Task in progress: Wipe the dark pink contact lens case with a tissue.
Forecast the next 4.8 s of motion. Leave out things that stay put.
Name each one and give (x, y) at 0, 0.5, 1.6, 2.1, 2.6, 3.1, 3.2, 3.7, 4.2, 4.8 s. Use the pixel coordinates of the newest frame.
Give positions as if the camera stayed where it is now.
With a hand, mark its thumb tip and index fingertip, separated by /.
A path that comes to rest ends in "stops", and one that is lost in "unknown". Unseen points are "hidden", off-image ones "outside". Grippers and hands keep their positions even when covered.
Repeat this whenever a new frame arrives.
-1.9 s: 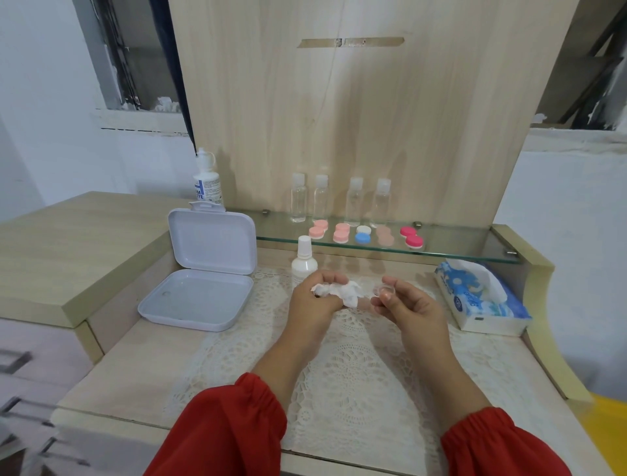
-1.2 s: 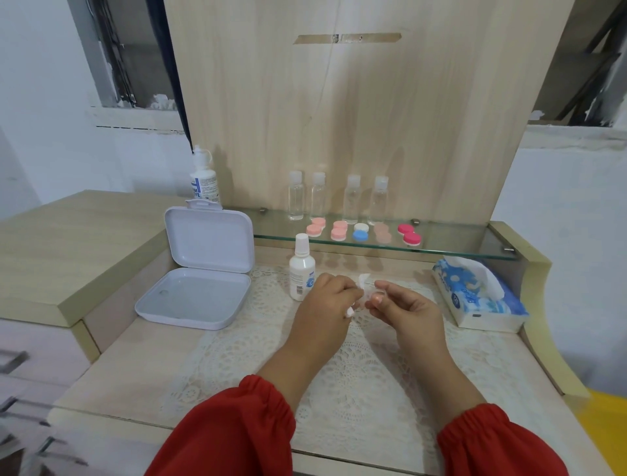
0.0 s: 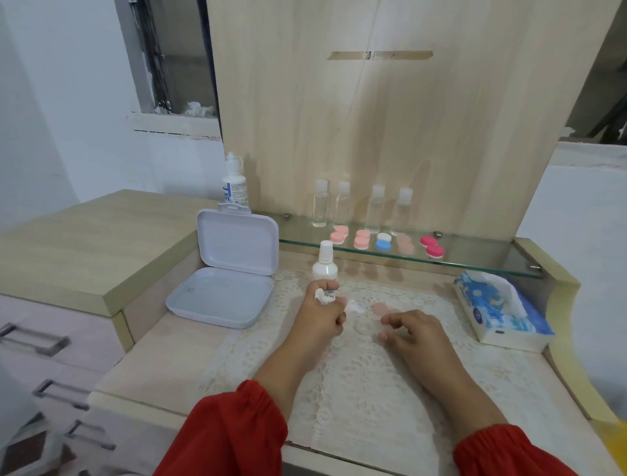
crumpled white tissue: (338, 301) (279, 316) hidden hidden hidden hidden hidden hidden hidden hidden
clear contact lens case base: (370, 329) (358, 316) stops
small white solution bottle: (325, 273) (325, 273) (325, 273) (325, 273) (325, 273) (325, 273) (325, 273) (327, 269) (355, 291) (348, 292)
white bottle cap: (326, 250) (326, 250) (326, 250) (326, 250) (326, 250) (326, 250) (326, 250) (337, 235) (392, 277) (389, 284)
left hand: (345, 297)/(342, 287) (272, 313)/(273, 298) outside (23, 448)/(34, 454) (100, 333)/(105, 348) (302, 287)/(294, 268) (324, 291)/(305, 262) (341, 268)/(330, 252) (358, 289)/(351, 279) (344, 286)/(341, 284)
right hand: (379, 332)/(378, 320) (356, 308)/(350, 294) (38, 463)/(22, 458) (20, 446)/(10, 444) (98, 342)/(83, 335) (345, 283)/(335, 271) (374, 284)/(367, 273) (368, 333)/(373, 322) (397, 283)/(392, 286) (404, 276)/(392, 280)

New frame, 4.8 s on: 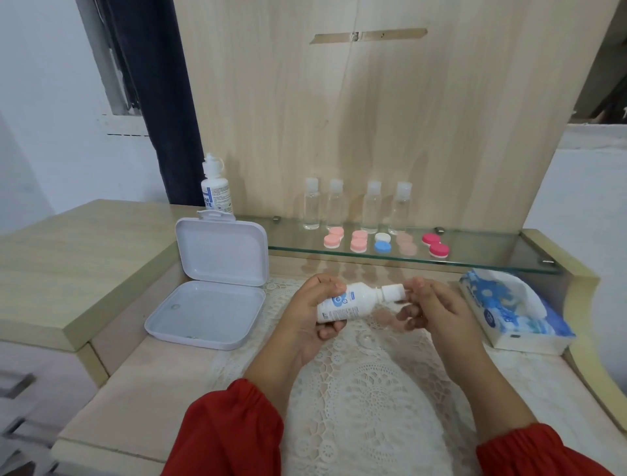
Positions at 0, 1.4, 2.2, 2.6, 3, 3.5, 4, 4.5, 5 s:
clear contact lens case base: (368, 340) (368, 340) (371, 339) (373, 315) (373, 305) (374, 306) (373, 306) (374, 306) (378, 312)
small white solution bottle: (348, 302) (326, 285) (303, 265) (310, 273) (317, 276) (317, 275) (316, 275) (316, 275) (326, 278)
white bottle cap: (393, 292) (425, 304) hidden hidden hidden hidden hidden hidden hidden
left hand: (342, 296)/(339, 293) (310, 271)/(324, 276) (283, 258)/(299, 264) (310, 264)/(315, 268) (323, 268)/(316, 266) (323, 269)/(312, 265) (323, 270)/(314, 265) (321, 269)/(314, 264) (331, 274)/(324, 270)
right hand: (409, 283)/(396, 286) (423, 302)/(431, 269) (373, 348)/(380, 329) (379, 309)/(382, 298) (381, 306)/(383, 295) (380, 307)/(382, 296) (379, 307)/(382, 296) (379, 307)/(381, 296) (370, 317)/(374, 302)

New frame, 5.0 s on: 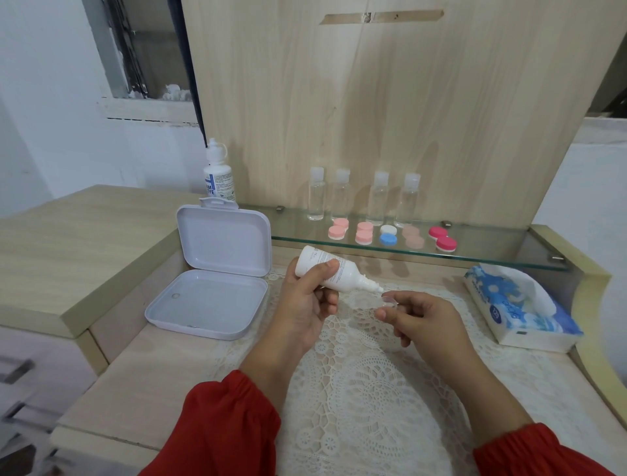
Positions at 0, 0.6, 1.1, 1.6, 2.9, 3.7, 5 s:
clear contact lens case base: (383, 305) (383, 306) (383, 306) (384, 305) (371, 332) (371, 332) hidden
small white solution bottle: (330, 270) (335, 272) (335, 271) (337, 272) (336, 279) (349, 280) (365, 294)
left hand: (336, 265)/(328, 262) (347, 270)/(333, 260) (347, 269)/(334, 261) (345, 265)/(336, 263) (339, 268)/(338, 270) (353, 271)/(347, 270) (376, 318)/(369, 279)
right hand: (374, 310)/(379, 295) (373, 312)/(379, 294) (373, 312)/(380, 295) (374, 311)/(381, 295) (395, 294)/(399, 276) (388, 296)/(394, 273) (424, 270)/(407, 309)

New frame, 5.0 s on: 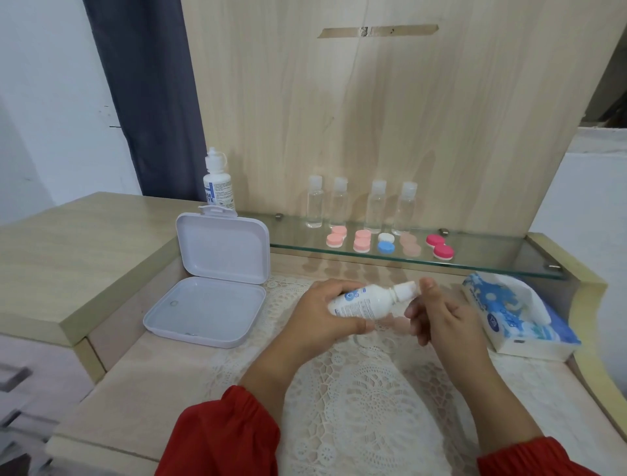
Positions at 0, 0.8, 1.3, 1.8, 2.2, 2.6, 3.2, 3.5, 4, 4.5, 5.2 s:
dusty pink lens case lid: (385, 320) (385, 320) (364, 326) (377, 336) (375, 338) (372, 336) (372, 336) (373, 338) (374, 340) (374, 340) (369, 332)
small white solution bottle: (362, 302) (321, 288) stops
white bottle cap: (406, 291) (322, 255) stops
left hand: (373, 326)/(367, 287) (360, 308)/(376, 297) (367, 318)/(368, 311) (382, 332)/(387, 318) (387, 338)/(385, 326) (379, 337)/(386, 315) (379, 338)/(387, 311) (382, 338)/(384, 312) (383, 340)/(381, 328) (381, 337)/(384, 328) (379, 333)/(379, 315)
right hand: (421, 279)/(405, 318) (389, 352)/(393, 338) (389, 351)/(394, 337) (383, 349)/(388, 338) (381, 350)/(388, 339) (381, 350)/(385, 335) (381, 350)/(386, 338) (380, 350)/(386, 336) (380, 351)/(385, 338) (380, 350)/(384, 335) (403, 324)/(401, 313)

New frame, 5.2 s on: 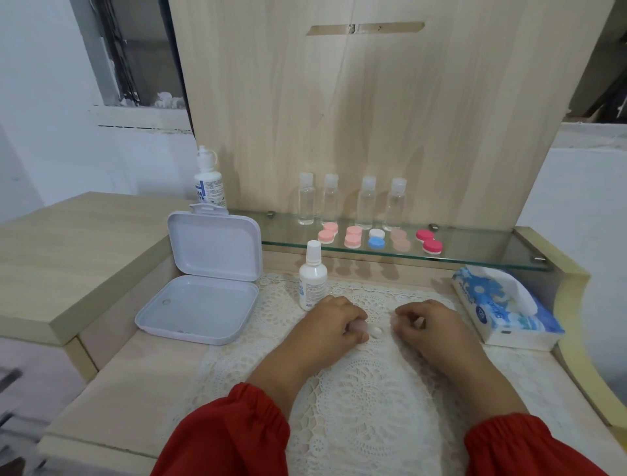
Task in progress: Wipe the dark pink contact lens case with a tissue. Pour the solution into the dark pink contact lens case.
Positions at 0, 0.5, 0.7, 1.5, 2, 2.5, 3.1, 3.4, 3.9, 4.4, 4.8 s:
clear contact lens case base: (370, 331) (369, 328) (370, 328) (369, 331) (369, 332) (368, 331) (368, 330) (370, 325) (456, 237) stops
dusty pink lens case lid: (360, 326) (360, 325) (361, 325) (360, 328) (360, 329) (360, 328) (360, 327) (362, 321) (452, 231) (452, 237) (452, 237)
dusty pink lens case lid: (396, 319) (377, 327) (377, 327) (377, 331) (377, 334) (376, 333) (376, 332) (378, 328) (459, 243) (462, 243) hidden
left hand: (370, 327)/(370, 310) (370, 325)/(371, 309) (370, 325)/(371, 307) (370, 326)/(373, 309) (373, 325)/(373, 313) (371, 327)/(373, 311) (368, 325)/(372, 309) (368, 329)/(371, 298) (366, 320)/(367, 294) (364, 316)/(368, 296) (314, 273)/(292, 262)
right hand: (394, 318)/(392, 307) (379, 333)/(367, 313) (377, 332)/(368, 316) (376, 330)/(369, 296) (374, 328)/(366, 300) (375, 334)/(368, 298) (381, 331)/(370, 299) (387, 326)/(369, 305) (456, 247)/(458, 230) (437, 239)/(446, 226) (427, 241)/(423, 236)

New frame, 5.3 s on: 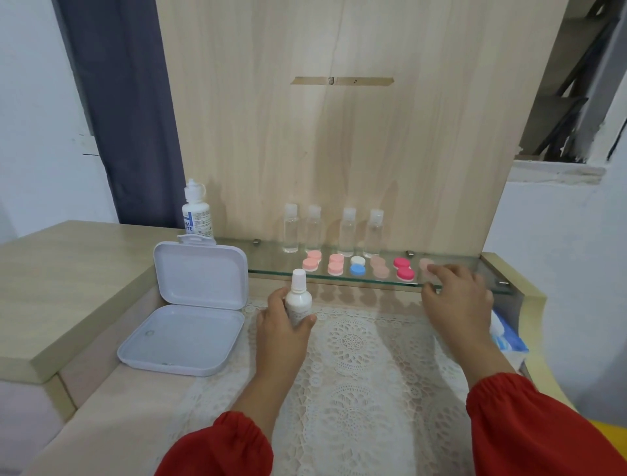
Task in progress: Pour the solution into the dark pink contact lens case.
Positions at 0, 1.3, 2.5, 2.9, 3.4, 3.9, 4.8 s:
small white solution bottle: (299, 307) (296, 275) (265, 238) stops
white bottle cap: (299, 280) (290, 243) (264, 204) stops
blue tissue pack: (501, 336) (501, 336) (479, 315) (489, 319) (472, 323) (481, 323) (487, 325)
fresh white tissue sheet: hidden (481, 304) (481, 304) (486, 300) (425, 297) (371, 360) (318, 308)
left hand: (314, 314)/(290, 288) (309, 279)/(298, 251) (441, 303)/(453, 283) (465, 298)/(455, 308) (368, 292)/(383, 280) (347, 321)/(331, 325) (297, 333)/(302, 322)
right hand: (433, 282)/(432, 265) (371, 280)/(363, 274) (459, 330)/(502, 302) (458, 334)/(510, 309) (453, 337)/(494, 310) (456, 345)/(488, 321) (447, 338)/(442, 303)

